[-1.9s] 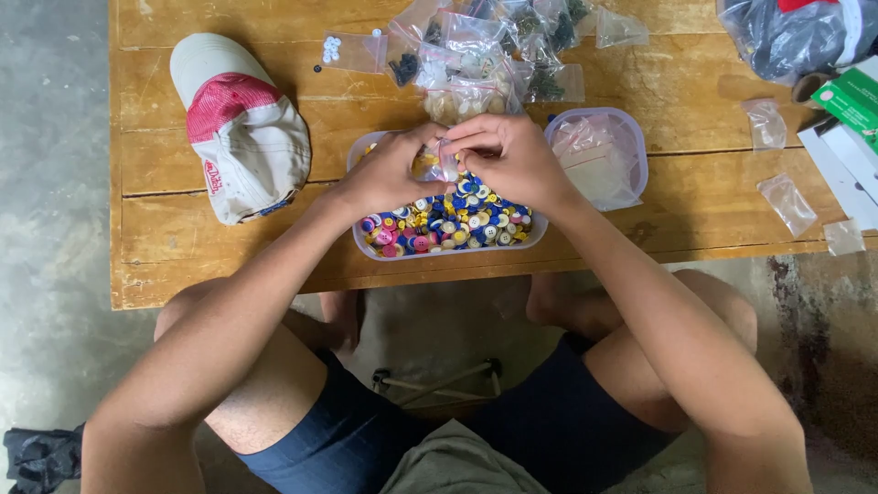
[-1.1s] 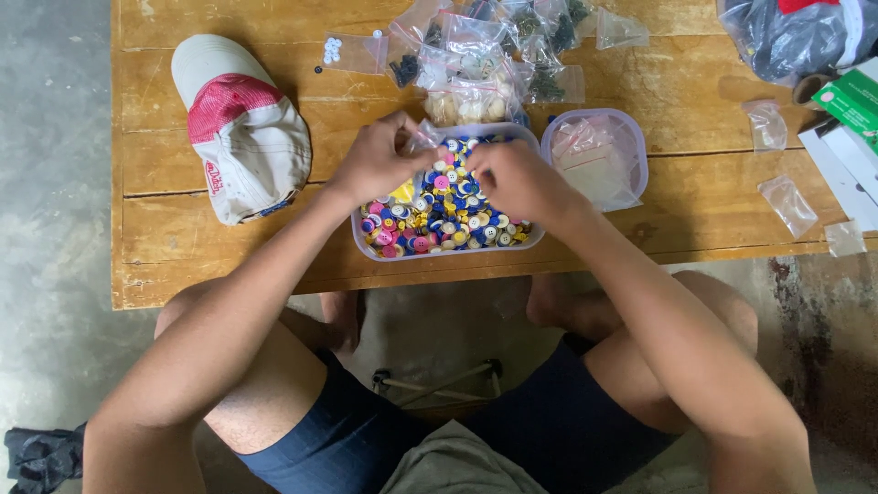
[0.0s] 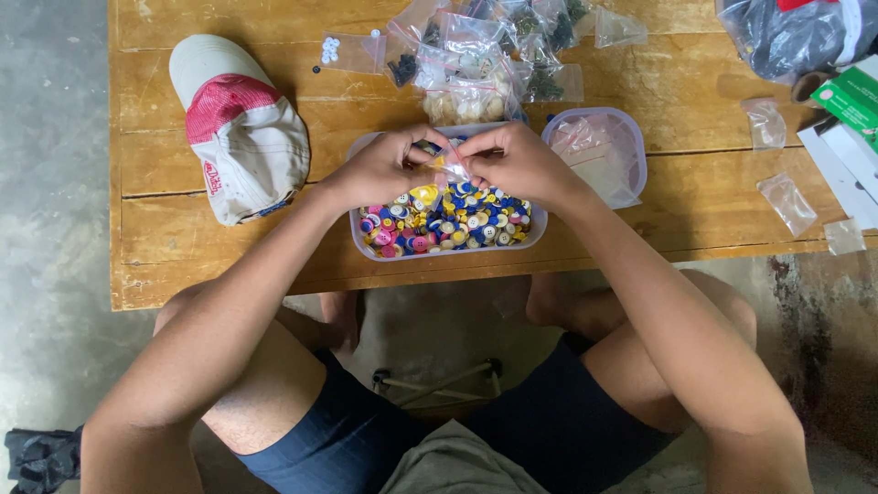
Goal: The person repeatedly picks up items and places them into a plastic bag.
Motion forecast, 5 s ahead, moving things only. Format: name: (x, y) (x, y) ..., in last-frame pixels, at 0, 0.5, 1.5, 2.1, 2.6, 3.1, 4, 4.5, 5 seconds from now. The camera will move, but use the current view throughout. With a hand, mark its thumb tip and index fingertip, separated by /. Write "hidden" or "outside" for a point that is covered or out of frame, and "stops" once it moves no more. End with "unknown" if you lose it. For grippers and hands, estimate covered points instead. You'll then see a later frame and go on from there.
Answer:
small clear zip bag with yellow buttons: (442, 167) (438, 175) (417, 135) (412, 123) (415, 117) (419, 125) (427, 144) (425, 156) (431, 166)
left hand: (447, 182)/(450, 146) (438, 178)/(459, 145) (442, 150)/(439, 130) (443, 124)/(437, 105) (435, 119)/(428, 116) (439, 126)/(431, 119) (446, 148)/(440, 134) (451, 175)/(449, 144) (454, 185)/(451, 163)
right hand: (466, 163)/(450, 161) (454, 171)/(453, 157) (494, 165)/(486, 148) (471, 197)/(460, 197) (452, 207)/(451, 206) (448, 211)/(447, 219) (456, 152)/(453, 140) (453, 150)/(442, 137) (446, 156)/(429, 140)

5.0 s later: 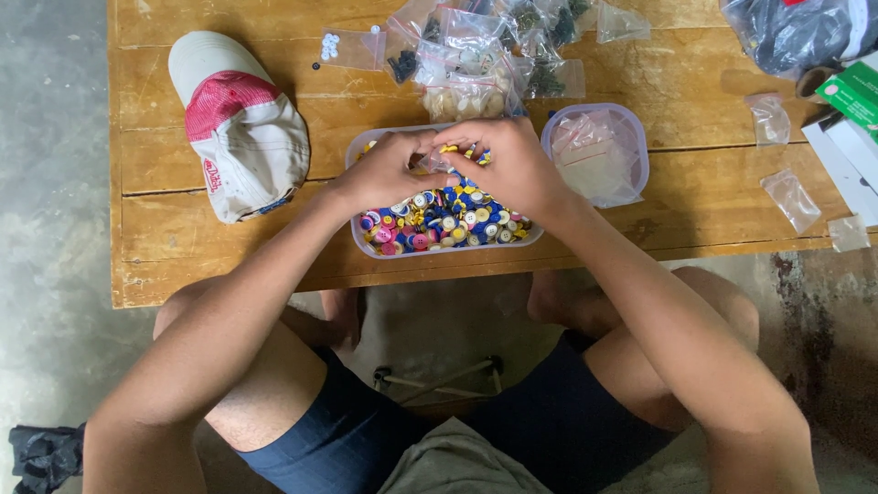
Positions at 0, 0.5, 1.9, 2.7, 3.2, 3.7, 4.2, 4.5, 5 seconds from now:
small clear zip bag with yellow buttons: (431, 162) (430, 161) (434, 145) (427, 136) (429, 140) (429, 147) (433, 149) (434, 154) (430, 159)
left hand: (454, 181)/(452, 159) (450, 180)/(446, 165) (437, 124)/(449, 135) (448, 147)/(439, 116) (452, 155)/(443, 120) (453, 165)/(444, 132) (458, 169)/(452, 134) (459, 175)/(455, 136) (460, 181)/(460, 140)
right hand: (446, 152)/(429, 136) (450, 151)/(439, 132) (478, 169)/(480, 171) (465, 190)/(470, 173) (463, 185)/(462, 185) (462, 170)/(459, 154) (465, 161)/(462, 141) (464, 160)/(462, 137) (458, 165)/(452, 143)

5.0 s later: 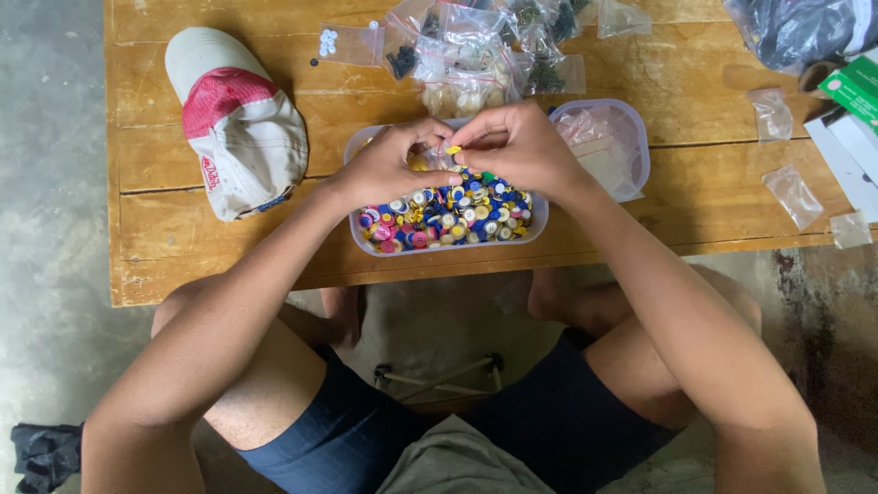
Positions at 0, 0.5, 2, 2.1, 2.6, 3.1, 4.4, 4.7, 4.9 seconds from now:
small clear zip bag with yellow buttons: (429, 156) (432, 157) (421, 126) (421, 121) (424, 122) (424, 122) (422, 139) stops
left hand: (460, 178)/(460, 137) (461, 176)/(461, 140) (417, 93)/(434, 128) (412, 86)/(434, 111) (416, 89)/(436, 117) (417, 85)/(438, 114) (447, 160)/(444, 128) (447, 158)/(449, 128) (447, 159)/(454, 132)
right hand: (457, 162)/(451, 140) (462, 156)/(442, 138) (467, 175)/(500, 187) (479, 181)/(470, 177) (467, 173)/(465, 167) (463, 152)/(467, 158) (463, 160)/(456, 147) (461, 156)/(455, 141) (457, 144)/(452, 144)

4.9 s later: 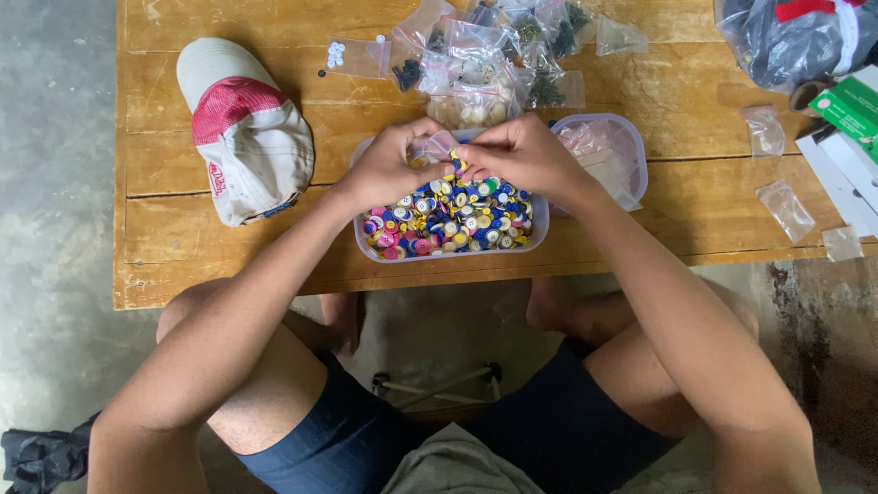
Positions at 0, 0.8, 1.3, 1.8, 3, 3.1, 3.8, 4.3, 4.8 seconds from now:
small clear zip bag with yellow buttons: (431, 150) (432, 149) (433, 154) (431, 155) (420, 156) (419, 158) (425, 163) (426, 156) (436, 173)
left hand: (451, 170)/(458, 144) (460, 166)/(461, 145) (459, 158)/(466, 143) (461, 177)/(459, 153) (431, 168)/(427, 167) (434, 168)/(428, 166) (456, 185)/(438, 176) (440, 184)/(426, 160) (450, 187)/(453, 183)
right hand: (461, 155)/(456, 155) (466, 153)/(458, 151) (462, 146)/(455, 134) (451, 147)/(441, 145) (452, 195)/(455, 198) (451, 187)/(451, 182) (442, 160)/(434, 168) (482, 208)/(493, 198) (463, 198)/(460, 194)

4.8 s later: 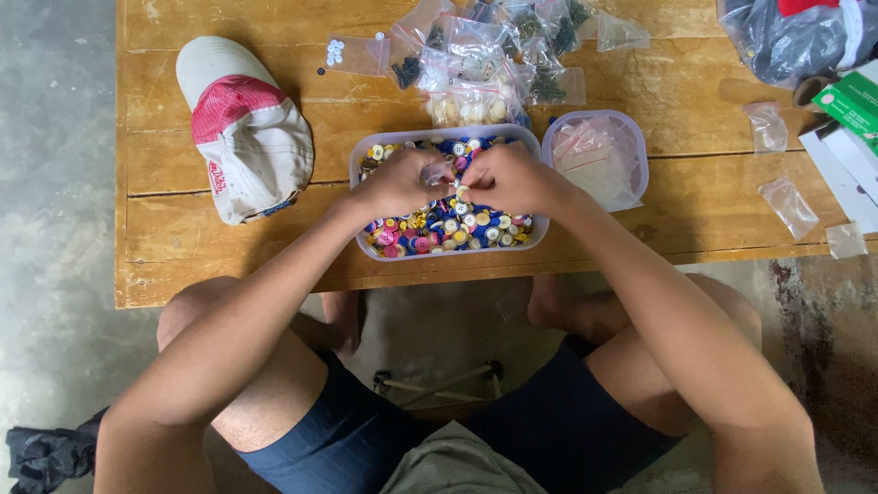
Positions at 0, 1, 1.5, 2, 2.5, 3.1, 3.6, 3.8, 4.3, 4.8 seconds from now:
small clear zip bag with yellow buttons: (436, 172) (420, 144) (420, 142) (415, 140) (421, 150) (423, 177) (444, 185) (446, 184) (439, 158) (424, 144)
small cream button: (462, 191) (453, 156) (453, 151) (455, 143) hidden hidden hidden hidden hidden hidden
left hand: (450, 185)/(453, 181) (452, 161)/(447, 151) (446, 156)/(449, 143) (443, 152)/(450, 137) (444, 165)/(445, 153) (435, 193)/(440, 190) (431, 185)/(442, 182) (433, 175)/(444, 174) (456, 154)/(464, 151) (450, 142)/(454, 133)
right hand: (464, 196)/(460, 192) (459, 165)/(453, 150) (467, 154)/(457, 142) (466, 143)/(458, 131) (477, 156)/(467, 146) (485, 162)/(482, 159) (477, 165)/(479, 160) (475, 164)/(479, 165) (458, 168)/(456, 158) (456, 144)/(449, 137)

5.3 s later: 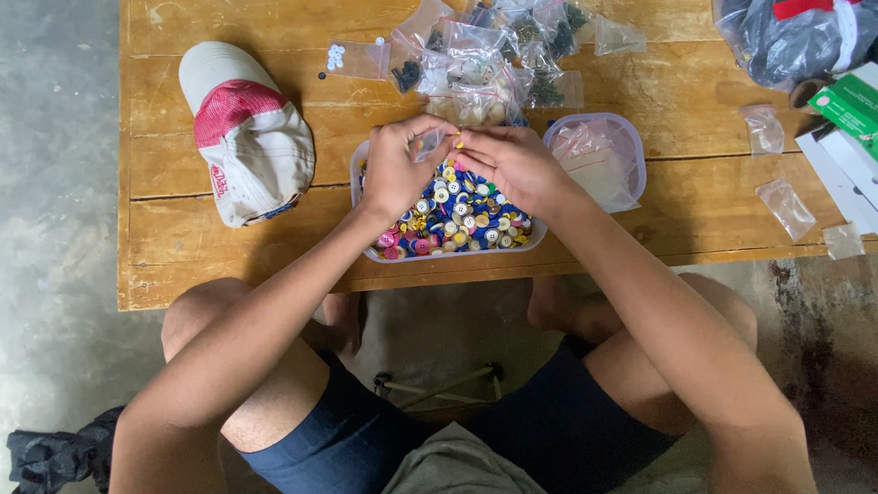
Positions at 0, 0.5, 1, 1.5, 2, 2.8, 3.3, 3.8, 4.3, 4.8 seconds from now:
small clear zip bag with yellow buttons: (425, 144) (420, 139) (426, 130) (434, 151) (435, 157) (445, 142) (432, 130) (434, 140) (435, 148) (432, 141)
small yellow button: (460, 144) (458, 139) (475, 114) (465, 122) (443, 150) hidden hidden hidden hidden hidden
left hand: (453, 142)/(459, 133) (456, 133)/(457, 130) (460, 139)/(455, 129) (467, 161)/(448, 165) (467, 165)/(455, 163) (468, 165)/(469, 153) (442, 145)/(443, 152) (445, 160)/(447, 160) (442, 168)/(446, 159) (438, 169)/(443, 160)
right hand: (457, 134)/(450, 126) (461, 133)/(456, 120) (480, 115)/(476, 100) (471, 124)/(466, 107) (451, 150)/(439, 132) (464, 135)/(461, 123) (473, 190)/(470, 179) (463, 184)/(463, 181) (457, 174)/(449, 171) (462, 167)/(453, 163)

